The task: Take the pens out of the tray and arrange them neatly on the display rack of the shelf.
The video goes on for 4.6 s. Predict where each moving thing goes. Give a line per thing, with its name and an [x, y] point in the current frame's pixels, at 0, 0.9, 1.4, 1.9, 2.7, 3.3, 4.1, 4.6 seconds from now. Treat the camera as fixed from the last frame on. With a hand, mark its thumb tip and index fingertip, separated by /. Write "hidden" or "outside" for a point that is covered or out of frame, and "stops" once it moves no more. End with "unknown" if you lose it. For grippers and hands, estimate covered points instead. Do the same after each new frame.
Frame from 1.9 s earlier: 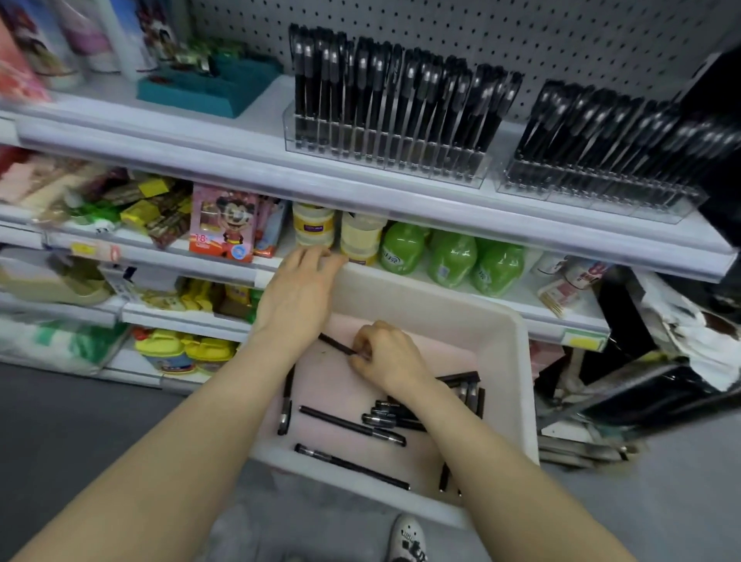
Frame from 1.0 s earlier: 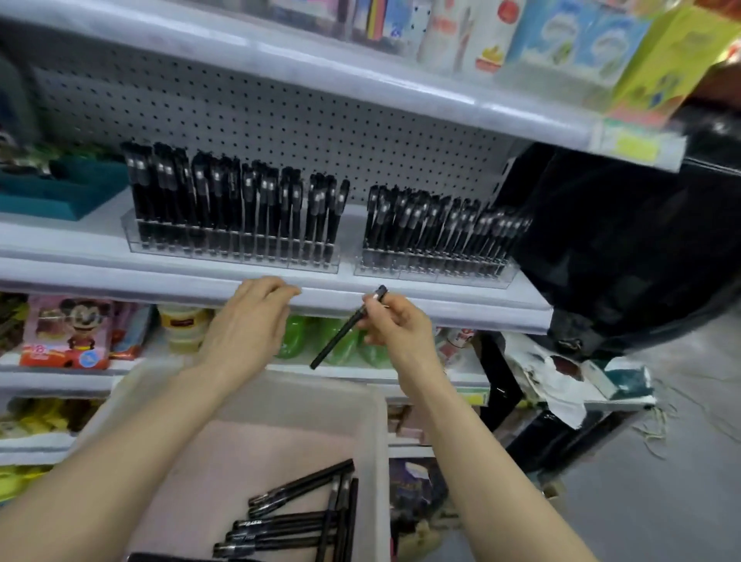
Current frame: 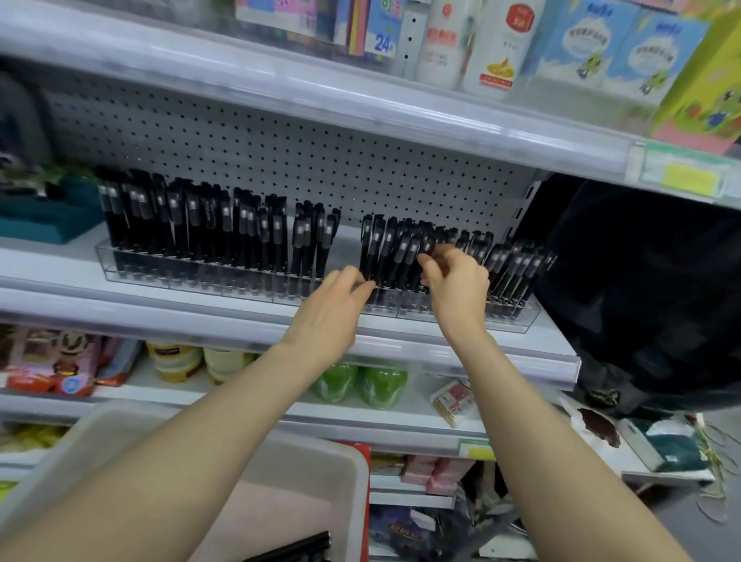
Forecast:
black capped pen: outside outside outside [148, 519] [437, 307] [438, 276] hidden hidden
left hand: [341, 312]/[369, 275] [101, 441]/[130, 405] [91, 454]/[133, 398] [102, 441]/[136, 394] [341, 317]/[373, 274] [346, 314]/[372, 278] [214, 438]/[227, 405] [195, 465]/[216, 417]
right hand: [425, 252]/[427, 256] [210, 463]/[206, 449] outside [179, 512]/[172, 506] [449, 294]/[451, 297] [432, 271]/[435, 272] [329, 399]/[324, 385] [276, 548]/[247, 542]

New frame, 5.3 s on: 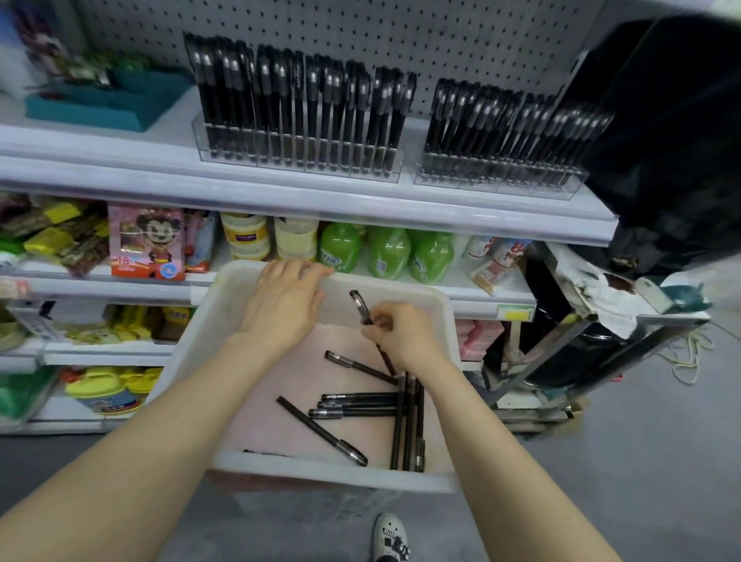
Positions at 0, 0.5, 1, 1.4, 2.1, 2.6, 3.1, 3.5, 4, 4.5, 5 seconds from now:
black capped pen: [322, 430] [322, 430] [322, 430] [322, 430] [322, 430] [313, 436] [353, 351] [359, 374] stops
black capped pen: [276, 454] [276, 454] [276, 454] [276, 454] [276, 454] [276, 454] [346, 354] [344, 372] stops
black capped pen: [374, 334] [488, 203] [555, 99] [514, 134] hidden hidden hidden hidden hidden hidden hidden
black capped pen: [360, 367] [360, 367] [360, 367] [360, 367] [360, 367] [360, 367] [368, 328] [366, 333] [369, 337] [401, 294] [551, 159]
black capped pen: [362, 396] [362, 396] [362, 396] [362, 396] [362, 396] [361, 363] [360, 334] [373, 345] stops
left hand: [319, 292]/[325, 270] [418, 195]/[424, 175] [428, 181]/[445, 148] [430, 180]/[448, 145] [319, 264]/[324, 244] [277, 296]/[284, 261] [276, 294]/[286, 260] [275, 295]/[285, 260] [275, 298]/[286, 263] [298, 280]/[302, 250] [454, 183]/[468, 148]
right hand: [363, 330]/[363, 326] [491, 189]/[494, 185] [551, 94]/[552, 102] [513, 131]/[510, 136] [416, 255]/[413, 244] [309, 458]/[304, 426] [365, 357]/[358, 343] [349, 369]/[355, 359] [347, 378]/[357, 365] [402, 269]/[400, 262] [562, 140]/[567, 150]

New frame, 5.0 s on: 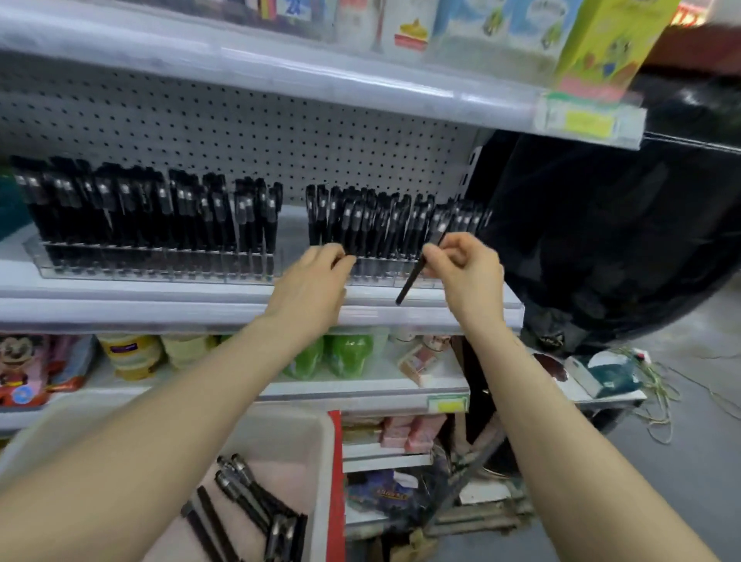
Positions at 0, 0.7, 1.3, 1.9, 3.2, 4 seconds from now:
black capped pen: [420, 264] [407, 236] hidden hidden hidden hidden
black capped pen: [266, 492] [266, 492] [266, 492] [263, 478] [436, 242] [421, 230]
left hand: [335, 287]/[347, 250] [338, 284]/[349, 253] [262, 346]/[271, 320] [182, 449]/[196, 395] [339, 285]/[354, 240] [331, 288]/[350, 249]
right hand: [428, 246]/[436, 255] [401, 236]/[403, 237] [375, 290]/[375, 274] [245, 471]/[257, 464] [447, 227]/[449, 232] [417, 225]/[418, 228]

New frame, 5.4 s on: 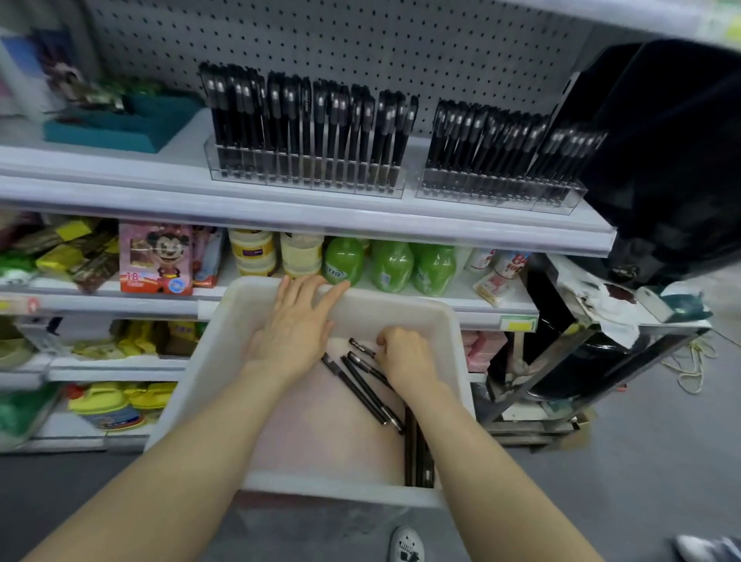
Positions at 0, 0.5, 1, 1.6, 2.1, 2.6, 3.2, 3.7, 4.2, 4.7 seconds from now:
black capped pen: [377, 358] [377, 343] [459, 243] [571, 128] [543, 155] hidden hidden hidden hidden hidden
black capped pen: [376, 373] [376, 373] [376, 373] [376, 373] [376, 373] [376, 373] [376, 373] [375, 362] [464, 247] [588, 161]
left hand: [328, 323]/[342, 281] [312, 320]/[342, 278] [383, 229]/[400, 214] [437, 202]/[453, 170] [439, 204]/[456, 170] [419, 229]/[422, 208] [331, 320]/[340, 280] [326, 321]/[342, 280] [387, 256]/[395, 245] [456, 208]/[474, 170]
right hand: [389, 352]/[381, 345] [376, 344]/[375, 339] [463, 230]/[462, 231] [572, 122]/[567, 131] [537, 157]/[533, 160] [529, 188]/[538, 172] [389, 362]/[382, 351] [382, 367]/[376, 364] [466, 247]/[468, 240] [591, 158]/[596, 157]

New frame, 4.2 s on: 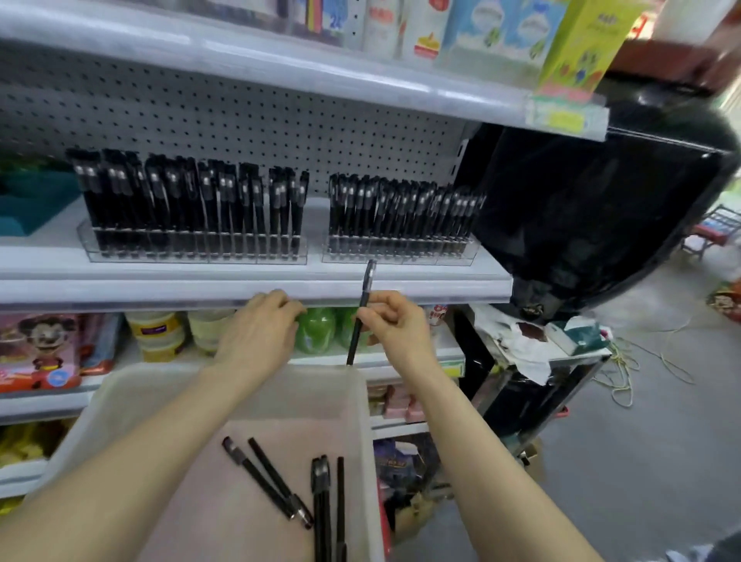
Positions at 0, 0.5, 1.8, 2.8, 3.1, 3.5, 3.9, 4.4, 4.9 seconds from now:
black capped pen: [280, 482] [280, 482] [280, 482] [271, 383] [299, 319] [371, 275] [470, 200] [451, 220] hidden
black capped pen: [361, 313] [469, 223] hidden hidden hidden hidden hidden hidden hidden
left hand: [289, 326]/[298, 313] [361, 269]/[374, 233] [228, 366]/[239, 326] [230, 373]/[234, 356] [283, 350]/[276, 362] [365, 272]/[363, 278] [362, 266]/[361, 233] [362, 262]/[364, 232] [292, 315]/[291, 286]
right hand: [362, 313]/[365, 305] [470, 220]/[474, 219] [364, 303]/[357, 295] [278, 364]/[288, 350] [317, 313]/[331, 289] [388, 279]/[388, 271] [469, 201]/[470, 202] [446, 226]/[447, 224] [413, 274]/[420, 253]

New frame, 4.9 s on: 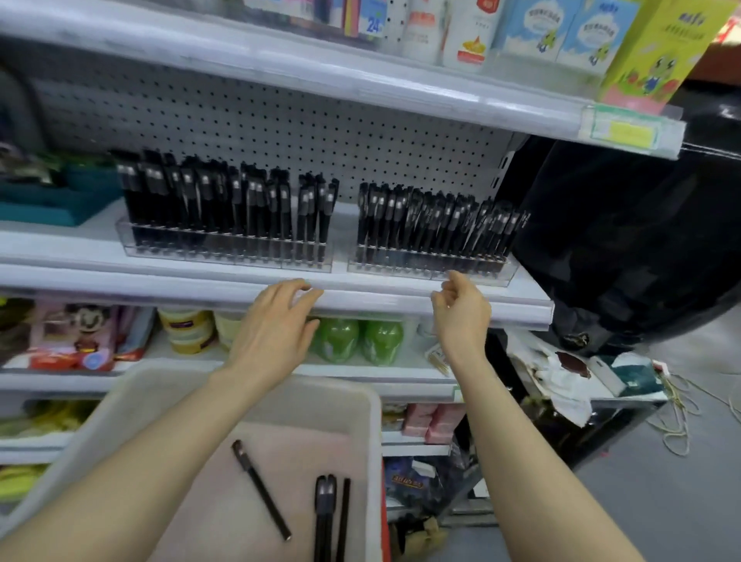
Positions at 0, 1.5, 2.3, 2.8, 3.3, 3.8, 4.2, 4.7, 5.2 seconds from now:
black capped pen: [262, 489] [359, 342] [513, 218] [498, 238] hidden hidden hidden hidden hidden
black capped pen: [320, 521] [320, 521] [320, 521] [320, 521] [320, 521] [320, 521] [320, 521] [298, 491] [284, 500]
black capped pen: [329, 521] [329, 521] [329, 521] [329, 521] [329, 521] [329, 521] [329, 521] [299, 459] [305, 482]
black capped pen: [344, 523] [344, 523] [344, 523] [344, 523] [344, 523] [344, 523] [344, 523] [309, 450] [306, 476]
left hand: [309, 325]/[311, 295] [305, 311]/[314, 291] [402, 276]/[413, 247] [404, 275]/[416, 245] [297, 361]/[306, 331] [249, 384]/[278, 360] [243, 387]/[275, 364] [244, 392]/[274, 364] [237, 389]/[277, 358]
right hand: [441, 293]/[450, 271] [360, 325]/[363, 321] [509, 215]/[509, 214] [489, 247]/[490, 244] [422, 309]/[419, 296] [315, 437]/[313, 427] [319, 469]/[321, 453] [296, 449]/[308, 423] [296, 438]/[304, 431]

